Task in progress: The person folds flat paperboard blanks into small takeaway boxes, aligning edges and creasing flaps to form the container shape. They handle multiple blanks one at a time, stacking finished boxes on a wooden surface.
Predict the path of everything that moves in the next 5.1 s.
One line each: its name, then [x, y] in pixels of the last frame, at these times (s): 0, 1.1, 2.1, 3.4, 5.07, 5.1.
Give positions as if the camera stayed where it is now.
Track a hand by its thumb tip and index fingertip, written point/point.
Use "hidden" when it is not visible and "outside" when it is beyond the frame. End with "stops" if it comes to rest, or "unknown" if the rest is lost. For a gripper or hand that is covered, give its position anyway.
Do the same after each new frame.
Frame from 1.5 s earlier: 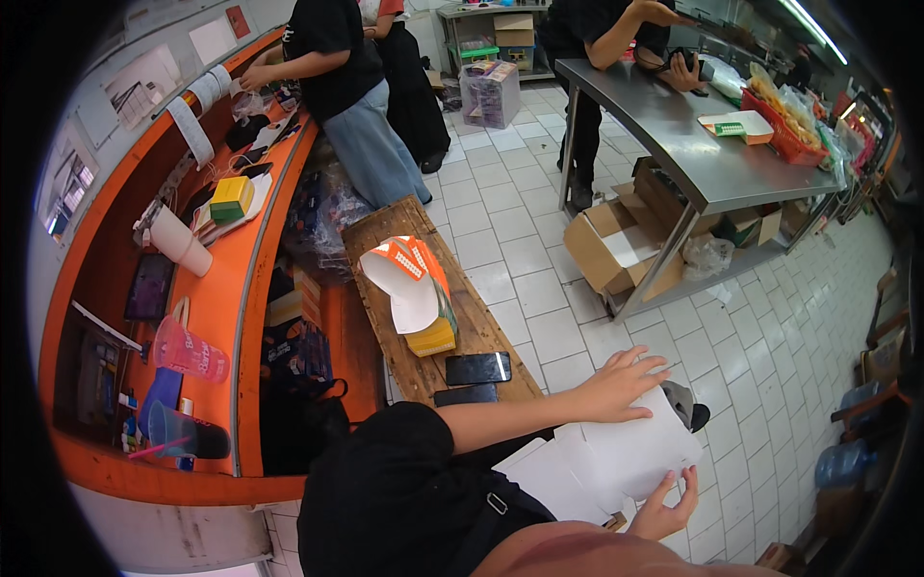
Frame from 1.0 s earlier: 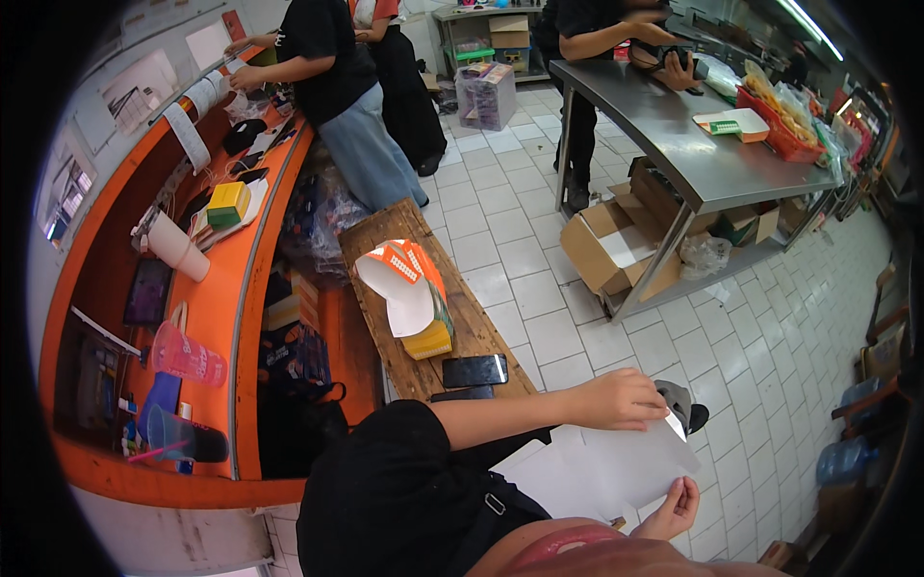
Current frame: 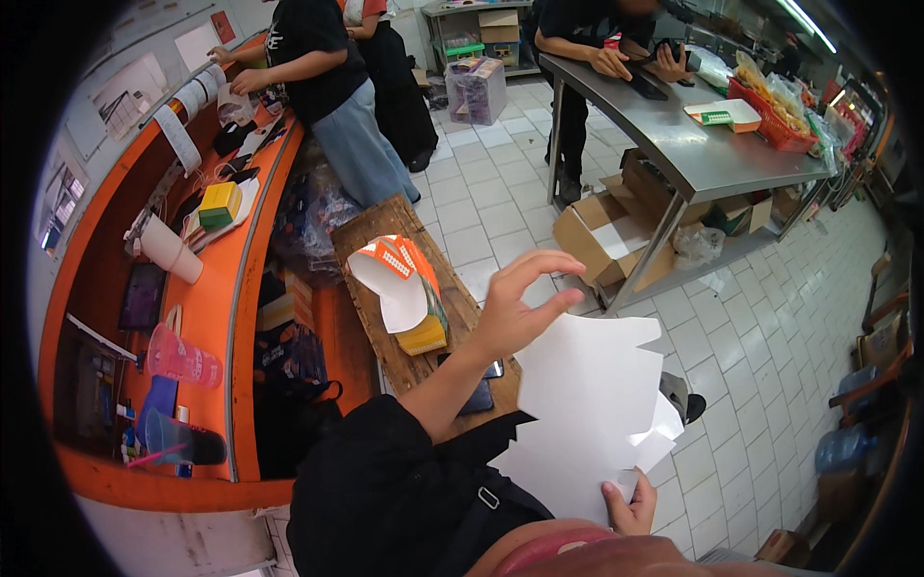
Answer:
printed paperboard takeaway box blank: [589, 404] [620, 422] [669, 413] [709, 387] [735, 321] [738, 320]
left hand: [579, 288]/[576, 270] [501, 387]/[554, 325] [619, 467]/[624, 464] [664, 486]/[686, 451] [672, 493]/[709, 417] [672, 491]/[709, 414]
right hand: [607, 485]/[611, 478] [639, 464]/[650, 448] [662, 463]/[671, 448] [681, 486]/[674, 487] [688, 492]/[680, 488] [689, 490]/[680, 487]

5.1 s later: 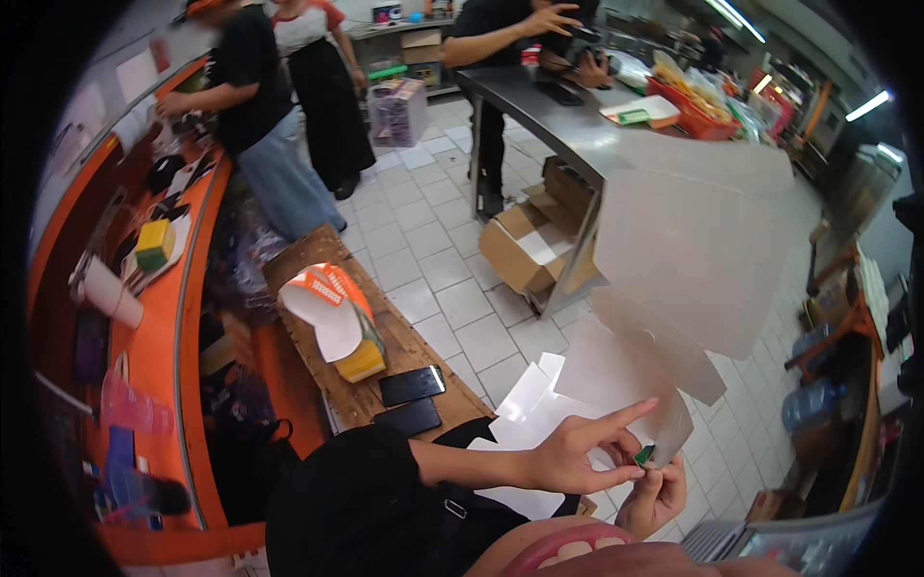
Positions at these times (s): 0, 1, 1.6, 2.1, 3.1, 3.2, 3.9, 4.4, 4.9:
printed paperboard takeaway box blank: [667, 300] [634, 320] [642, 320] [521, 340] [579, 308] [582, 332] [570, 339] [526, 354] [546, 271]
left hand: [633, 472]/[652, 391] [592, 465]/[619, 439] [583, 426]/[599, 383] [535, 388]/[557, 357] unknown
right hand: [651, 469]/[641, 467] [597, 481]/[629, 443] [580, 429]/[597, 407] [573, 411]/[581, 402] [660, 377]/[670, 367] [658, 378]/[673, 370] [623, 388]/[634, 373] [599, 362]/[611, 340] [562, 374]/[611, 332]

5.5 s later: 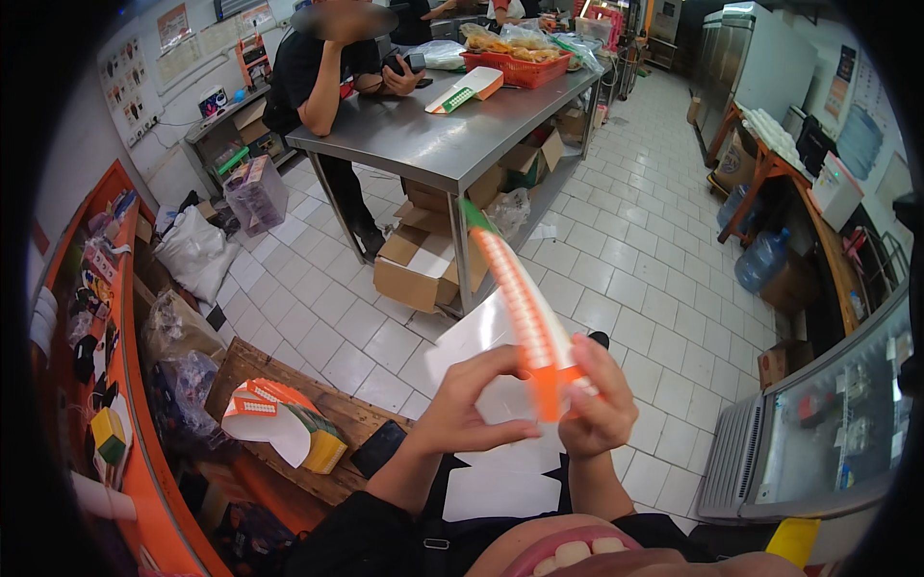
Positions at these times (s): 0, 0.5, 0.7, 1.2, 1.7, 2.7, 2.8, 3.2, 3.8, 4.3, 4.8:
printed paperboard takeaway box blank: [513, 325] [482, 367] [473, 380] [460, 376] [439, 391] [446, 350] [454, 331] [495, 310] [535, 356] [541, 360] [537, 369]
left hand: [543, 425]/[543, 363] [474, 364]/[462, 365] [453, 339]/[449, 336] [505, 390]/[490, 378] [488, 397]/[444, 363] [514, 462]/[498, 401] [526, 437]/[512, 400] [502, 415]/[490, 416] [532, 436]/[526, 421] [557, 421]/[561, 414] [552, 444]/[551, 434]
right hand: [545, 397]/[559, 380] [534, 395]/[525, 387] [532, 390]/[519, 371] [549, 380]/[518, 371] [520, 414]/[494, 404] [495, 423]/[537, 394] [489, 422]/[543, 389] [582, 398]/[567, 319] [563, 395]/[556, 382] [578, 405]/[562, 406] [576, 416]/[562, 419]

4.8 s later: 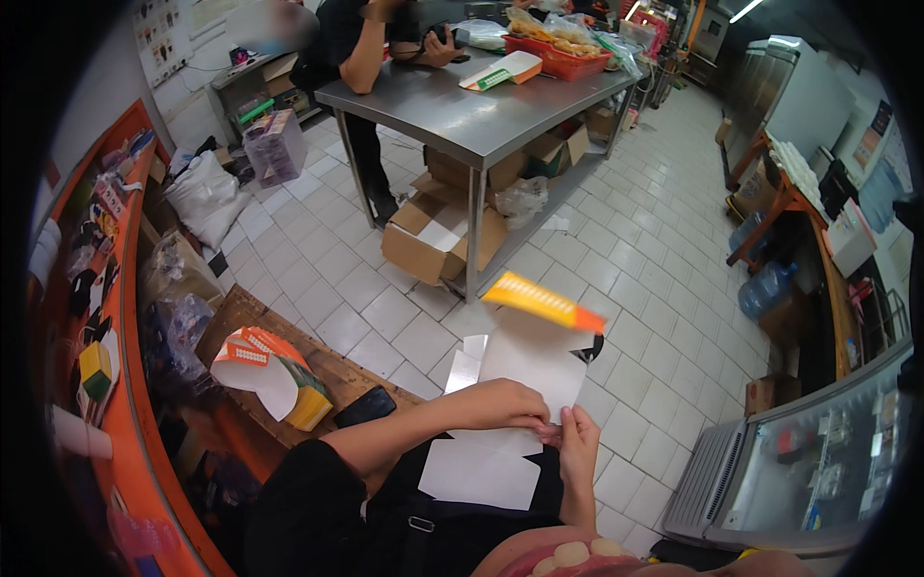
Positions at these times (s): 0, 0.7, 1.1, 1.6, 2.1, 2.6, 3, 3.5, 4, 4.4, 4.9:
printed paperboard takeaway box blank: [534, 353] [510, 372] [531, 372] [524, 373] [519, 369] [547, 354] [510, 373] [520, 363] [510, 397] [480, 314] [529, 299]
left hand: [538, 430]/[538, 421] [540, 418]/[538, 416] [515, 436]/[551, 388] [484, 215]/[489, 178] [546, 447]/[553, 433] [556, 437]/[556, 427] [551, 423]/[549, 416] [558, 419]/[559, 406] [567, 438]/[565, 425] [534, 393]/[535, 384] [533, 381]/[538, 367]
right hand: [566, 406]/[550, 408] [554, 425]/[548, 424] [564, 421]/[556, 423] [565, 422]/[556, 422] [569, 419]/[559, 423] [583, 417]/[571, 418] [570, 418]/[560, 416] [566, 422]/[560, 420] [549, 434]/[573, 413] [535, 432]/[547, 419] [585, 416]/[611, 385]

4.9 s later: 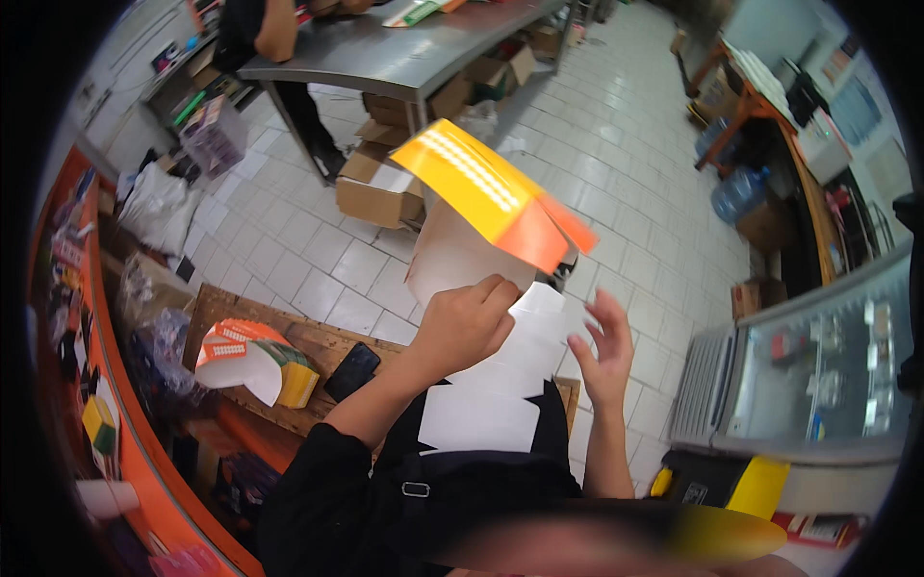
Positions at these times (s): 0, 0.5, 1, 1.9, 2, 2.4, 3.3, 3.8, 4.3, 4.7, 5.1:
printed paperboard takeaway box blank: [484, 224] [495, 281] [479, 294] [467, 312] [464, 316] [468, 346] [482, 259] [464, 271] [456, 286] [446, 266] [526, 313]
left hand: [503, 310]/[506, 293] [517, 346]/[533, 318] [501, 322]/[514, 312] [520, 316]/[510, 278] [520, 323]/[513, 284] [502, 327]/[494, 299] [489, 314]/[465, 270] [520, 339]/[504, 324] [523, 324]/[500, 283] [499, 296]/[478, 256] [476, 329]/[482, 308]
right hand: [567, 338]/[588, 302] [567, 273]/[545, 265] [561, 269]/[552, 268] [523, 302]/[514, 298] [524, 309]/[513, 305] [509, 374]/[515, 310] [527, 310]/[525, 296] [523, 325]/[523, 315] [524, 310]/[530, 297] [504, 322]/[509, 280] [581, 284]/[562, 262]

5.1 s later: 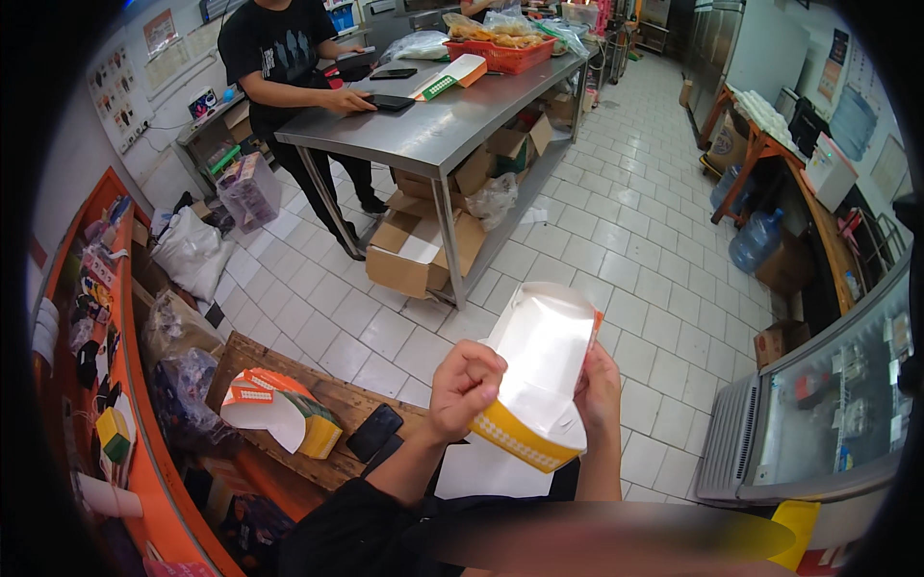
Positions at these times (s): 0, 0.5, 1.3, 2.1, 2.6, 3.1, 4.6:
printed paperboard takeaway box blank: [537, 375] [522, 399] [531, 420] [514, 379] [508, 366] [516, 367] [508, 371]
left hand: [488, 387]/[493, 369] [462, 334]/[470, 321] [535, 424]/[509, 407] [476, 387]/[480, 379] [476, 374]/[452, 383] [495, 402]/[475, 365] [490, 385]/[491, 358]
right hand: [591, 347]/[573, 328] [567, 374]/[562, 358] [570, 419]/[555, 409] [545, 415]/[536, 400] [544, 403]/[545, 369] [528, 409]/[542, 378] [533, 398]/[546, 363]

